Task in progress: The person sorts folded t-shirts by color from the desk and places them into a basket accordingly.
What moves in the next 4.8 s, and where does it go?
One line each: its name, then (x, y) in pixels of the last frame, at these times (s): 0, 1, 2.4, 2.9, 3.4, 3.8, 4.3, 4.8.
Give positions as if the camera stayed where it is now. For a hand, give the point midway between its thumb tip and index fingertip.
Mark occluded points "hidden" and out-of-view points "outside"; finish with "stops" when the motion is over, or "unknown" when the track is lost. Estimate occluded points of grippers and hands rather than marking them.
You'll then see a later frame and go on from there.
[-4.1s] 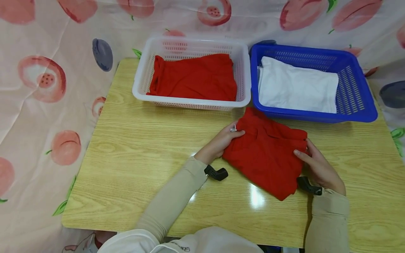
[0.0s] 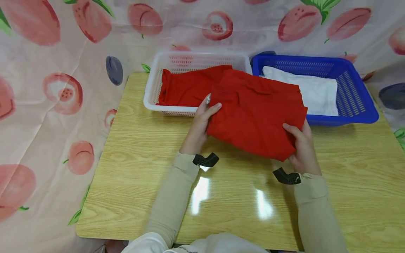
red folded t-shirt: (257, 114) (250, 105) (240, 98) (235, 93) (233, 91) (229, 88) (222, 83) (215, 82)
left hand: (220, 97) (211, 94) (203, 87) (197, 84) (193, 82) (191, 80) (184, 79) (181, 79)
right hand: (287, 117) (283, 105) (273, 97) (267, 90) (264, 86) (261, 82) (253, 75) (246, 72)

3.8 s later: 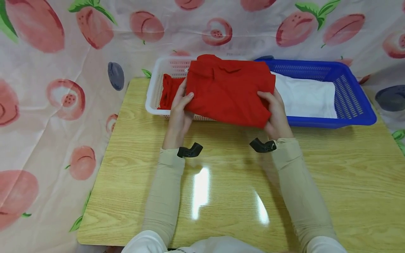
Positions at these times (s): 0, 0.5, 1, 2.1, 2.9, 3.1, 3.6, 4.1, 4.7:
red folded t-shirt: (230, 91) (222, 87) (216, 86) (210, 83) (206, 85) (206, 85) (205, 86) (203, 88) (203, 89)
left hand: (192, 84) (185, 83) (182, 83) (178, 79) (182, 81) (181, 80) (183, 80) stops
right hand: (260, 86) (252, 79) (246, 76) (239, 73) (232, 77) (231, 77) (229, 78) (226, 80) (225, 81)

